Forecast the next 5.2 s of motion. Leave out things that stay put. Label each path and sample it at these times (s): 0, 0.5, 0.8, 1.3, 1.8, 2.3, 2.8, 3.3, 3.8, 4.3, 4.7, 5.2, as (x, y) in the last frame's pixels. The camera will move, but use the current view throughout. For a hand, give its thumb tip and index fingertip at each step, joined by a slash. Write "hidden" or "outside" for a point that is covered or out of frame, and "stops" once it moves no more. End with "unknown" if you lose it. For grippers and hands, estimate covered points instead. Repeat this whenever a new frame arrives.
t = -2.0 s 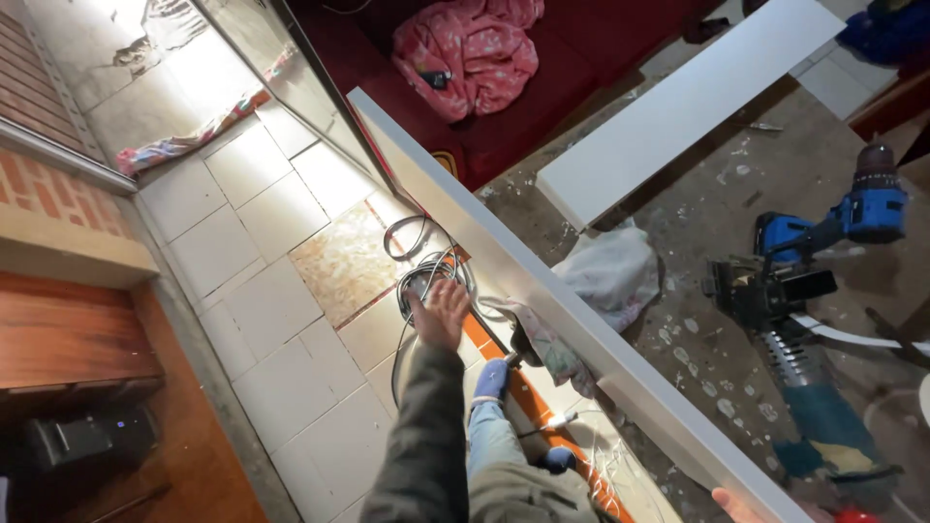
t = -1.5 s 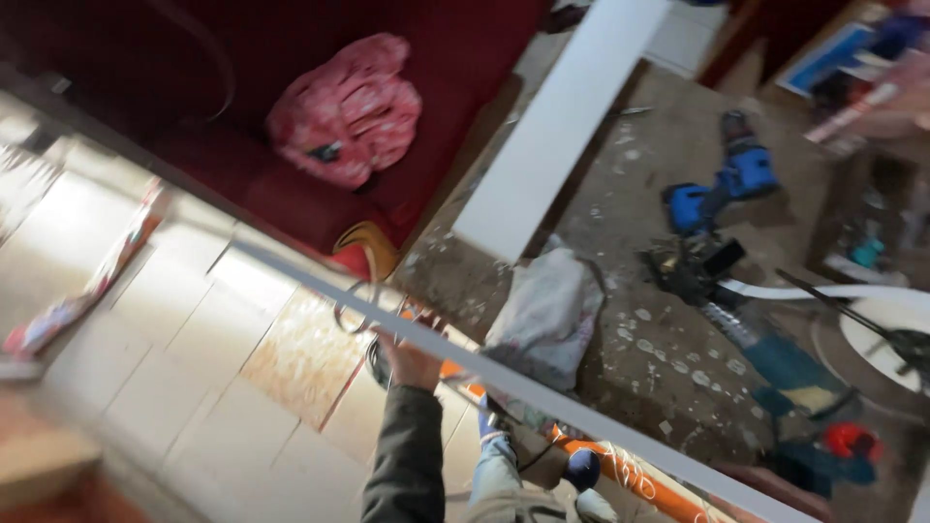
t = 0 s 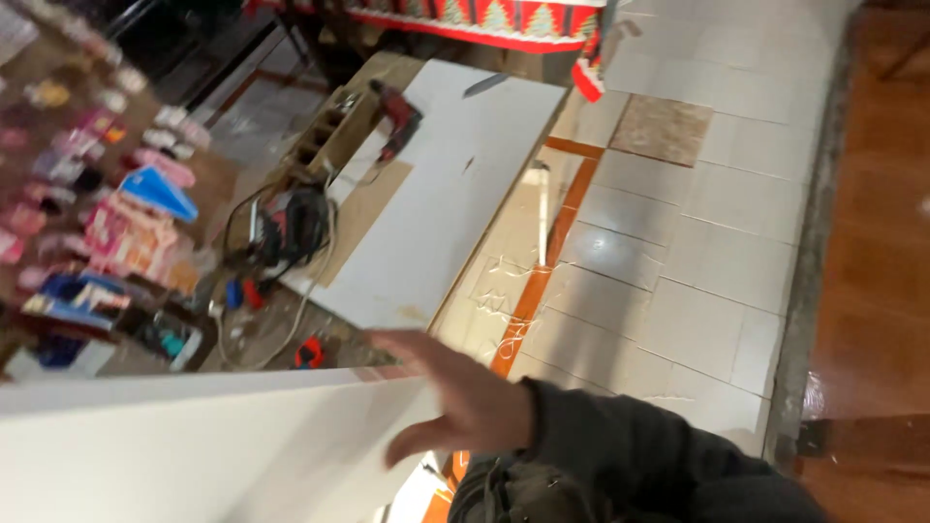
white laminated board: (288, 397) (402, 169) (475, 156) (490, 144) (508, 108) (512, 127) (488, 141) (488, 113) (489, 62) (484, 64) (473, 86) (464, 90)
gray utility knife: (484, 86) (484, 86) (484, 86) (484, 86) (484, 86) (484, 86) (476, 90) (475, 82) (530, 31) (528, 43) (516, 52) (518, 54)
right hand: (390, 463)/(376, 337) (490, 242)/(487, 251) (517, 204)/(508, 210) (549, 175)/(547, 187) (558, 146)/(567, 157) (551, 157)/(563, 172) (484, 77)/(477, 66) (480, 64)/(470, 58) (528, 12)/(516, 13) (520, 23)/(518, 29) (505, 37)/(504, 42) (508, 40)/(506, 46)

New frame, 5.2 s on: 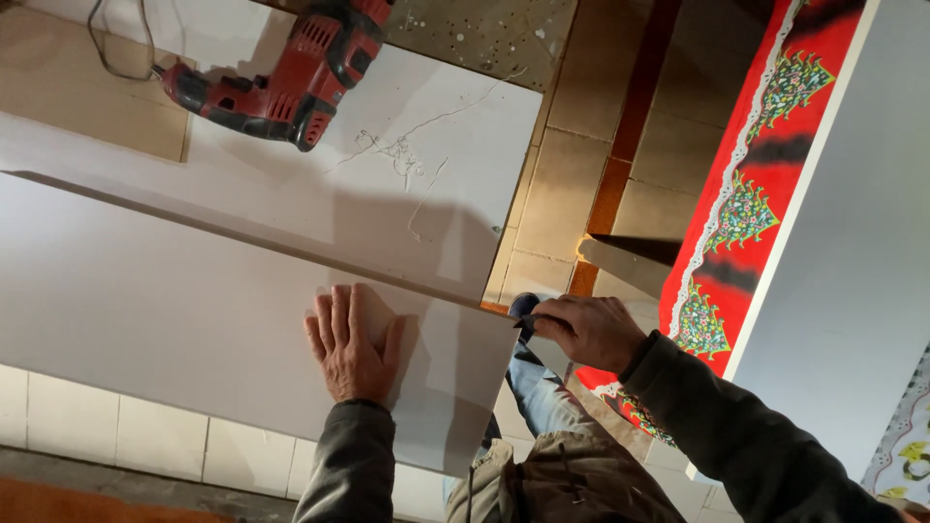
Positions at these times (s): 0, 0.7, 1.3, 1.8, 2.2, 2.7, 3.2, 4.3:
white laminated board: (240, 312) (231, 314) (213, 319) (214, 319) (215, 323) (211, 323) (212, 329) (190, 407)
gray utility knife: (549, 325) (547, 322) (545, 338) (543, 364) (528, 380) (521, 395) (514, 414) (523, 424)
left hand: (401, 320)/(354, 287) (402, 320)/(354, 287) (402, 320)/(354, 288) (403, 321)/(354, 289) (402, 319)/(353, 288) (401, 317)/(351, 287) (398, 317)/(349, 287) (387, 326)/(337, 299)
right hand: (538, 327)/(538, 316) (537, 325)/(534, 313) (534, 340)/(537, 326) (531, 358)/(533, 346) (520, 378)/(523, 362) (513, 394)/(516, 377) (505, 411)/(506, 396) (504, 429)/(503, 419)

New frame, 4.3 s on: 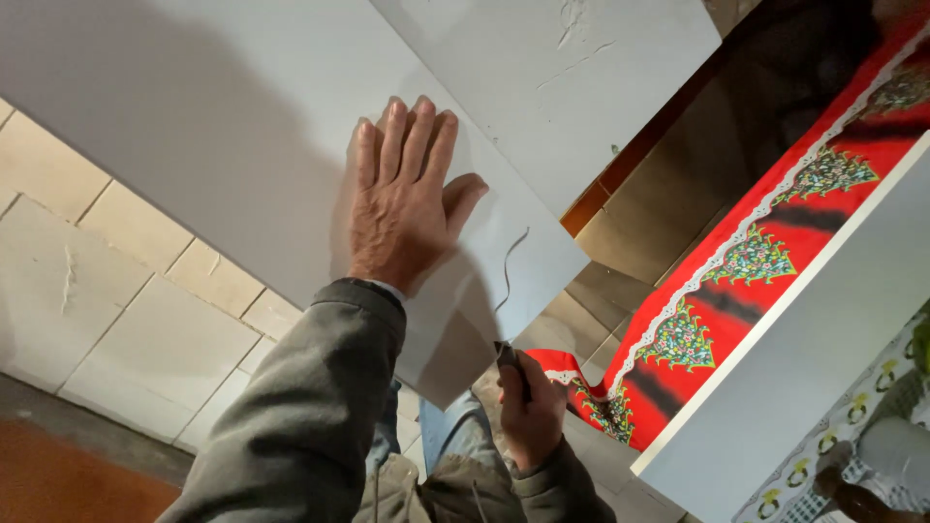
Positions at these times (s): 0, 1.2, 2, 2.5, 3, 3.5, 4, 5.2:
white laminated board: (247, 102) (299, 174) (300, 179) (295, 176) (274, 166) (251, 113) (298, 122) (329, 142)
gray utility knife: (513, 375) (485, 412) (472, 428) (460, 435) (437, 439) (417, 439) (415, 439) (387, 420)
left hand: (482, 185)/(448, 115) (490, 191)/(449, 121) (494, 189)/(453, 121) (492, 187)/(452, 119) (490, 184)/(451, 117) (487, 193)/(458, 125) (362, 191)/(387, 115) (341, 189)/(366, 115)
right hand: (508, 370)/(507, 360) (482, 403)/(481, 389) (465, 421)/(464, 410) (455, 426)/(452, 416) (444, 425)/(436, 415) (440, 423)/(431, 421) (440, 427)/(425, 424) (411, 415)/(397, 411)

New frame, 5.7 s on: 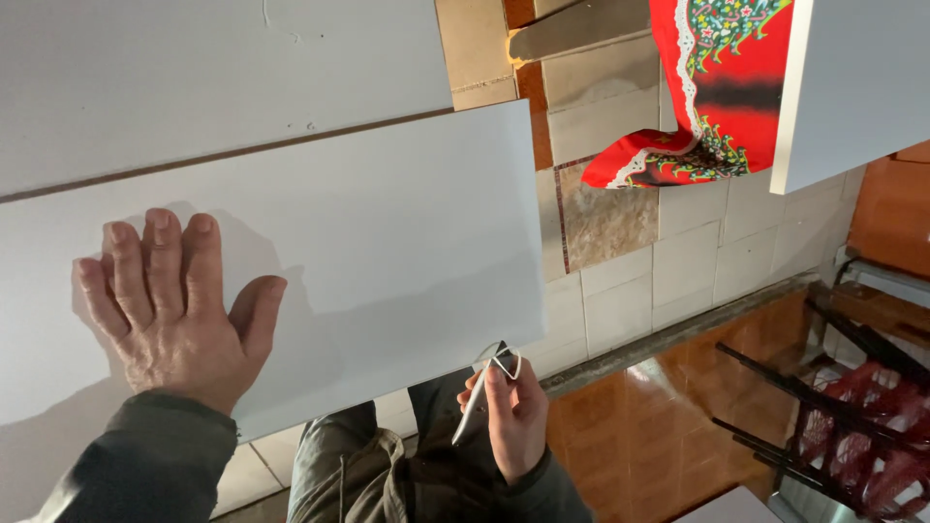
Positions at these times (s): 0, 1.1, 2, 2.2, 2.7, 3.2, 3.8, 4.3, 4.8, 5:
white laminated board: (196, 291) (151, 315) (110, 329) (112, 324) (86, 332) (67, 336) (69, 342) (62, 347) stops
gray utility knife: (482, 389) (438, 404) (399, 418) (389, 419) (371, 426) (355, 432) (334, 444) (312, 457) (292, 458) (283, 465)
left hand: (270, 292)/(202, 226) (272, 286)/(204, 218) (269, 285)/(197, 216) (267, 285)/(191, 216) (266, 283)/(185, 218) (265, 284)/(182, 217) (262, 286)/(182, 220) stops
right hand: (495, 367)/(485, 367) (448, 382)/(441, 384) (407, 397)/(403, 398) (399, 399)/(395, 399) (380, 409)/(379, 407) (362, 414)/(363, 410) (338, 421)/(343, 418) (319, 430)/(321, 430) (297, 434)/(302, 437) (289, 437)/(293, 437)

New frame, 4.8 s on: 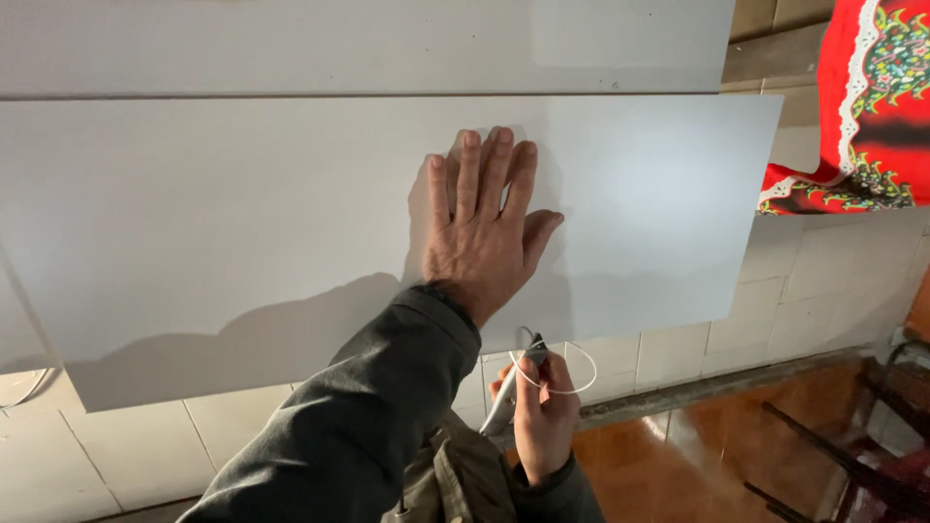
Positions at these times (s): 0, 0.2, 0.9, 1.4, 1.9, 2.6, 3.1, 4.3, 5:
white laminated board: (400, 232) (397, 232) (393, 241) (394, 239) (382, 237) (378, 237) (386, 231) stops
gray utility knife: (511, 384) (506, 388) (495, 395) (481, 396) (461, 400) (433, 405) (419, 403) (365, 411) (340, 414)
left hand: (558, 217)/(527, 146) (557, 215)/(527, 144) (451, 283)/(451, 206) (365, 295)/(364, 218) (360, 295)/(356, 211) (354, 299)/(349, 217) (356, 291)/(348, 210) stops
right hand: (523, 362)/(517, 367) (519, 362)/(512, 365) (507, 365)/(501, 370) (492, 371)/(487, 376) (471, 366)/(467, 374) (447, 372)/(443, 377) (429, 371)/(427, 378) (379, 375)/(377, 379) (352, 388)/(350, 390)

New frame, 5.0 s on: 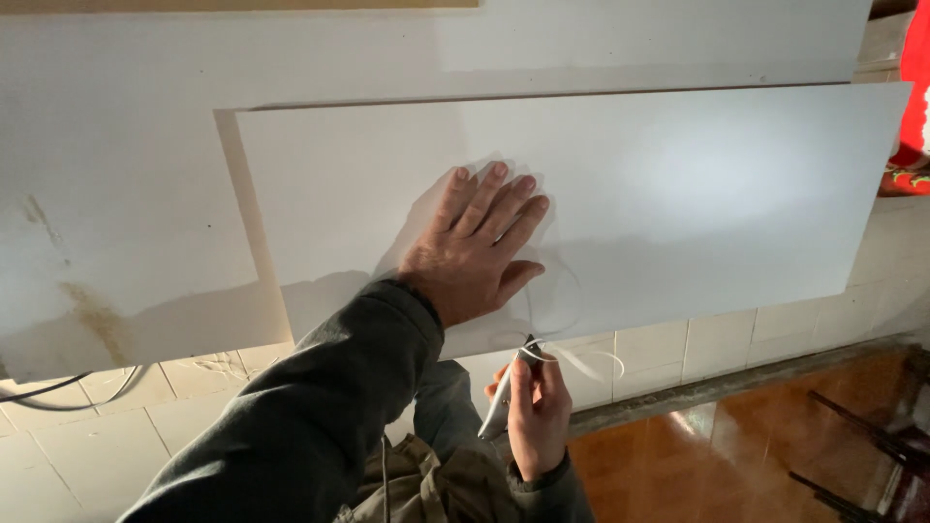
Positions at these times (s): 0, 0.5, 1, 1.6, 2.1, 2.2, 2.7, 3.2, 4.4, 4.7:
white laminated board: (578, 215) (575, 216) (574, 213) (583, 231) (537, 231) (538, 231) (562, 227) (561, 221) (563, 221) (548, 218)
gray utility knife: (507, 386) (488, 390) (471, 393) (452, 403) (450, 396) (446, 396) (438, 400) (416, 405) (364, 416) (348, 411)
left hand: (538, 271)/(542, 200) (536, 268)/(541, 198) (536, 267)/(539, 198) (505, 284)/(514, 218) (386, 313)/(407, 244) (388, 312)/(407, 240) (390, 312)/(410, 241) (388, 307)/(408, 237) stops
right hand: (518, 363)/(510, 366) (501, 366)/(495, 367) (481, 368)/(477, 365) (463, 371)/(460, 369) (459, 374)/(457, 368) (459, 368)/(457, 364) (447, 374)/(445, 372) (428, 375)/(424, 376) (372, 385)/(369, 385) (357, 385)/(356, 388)

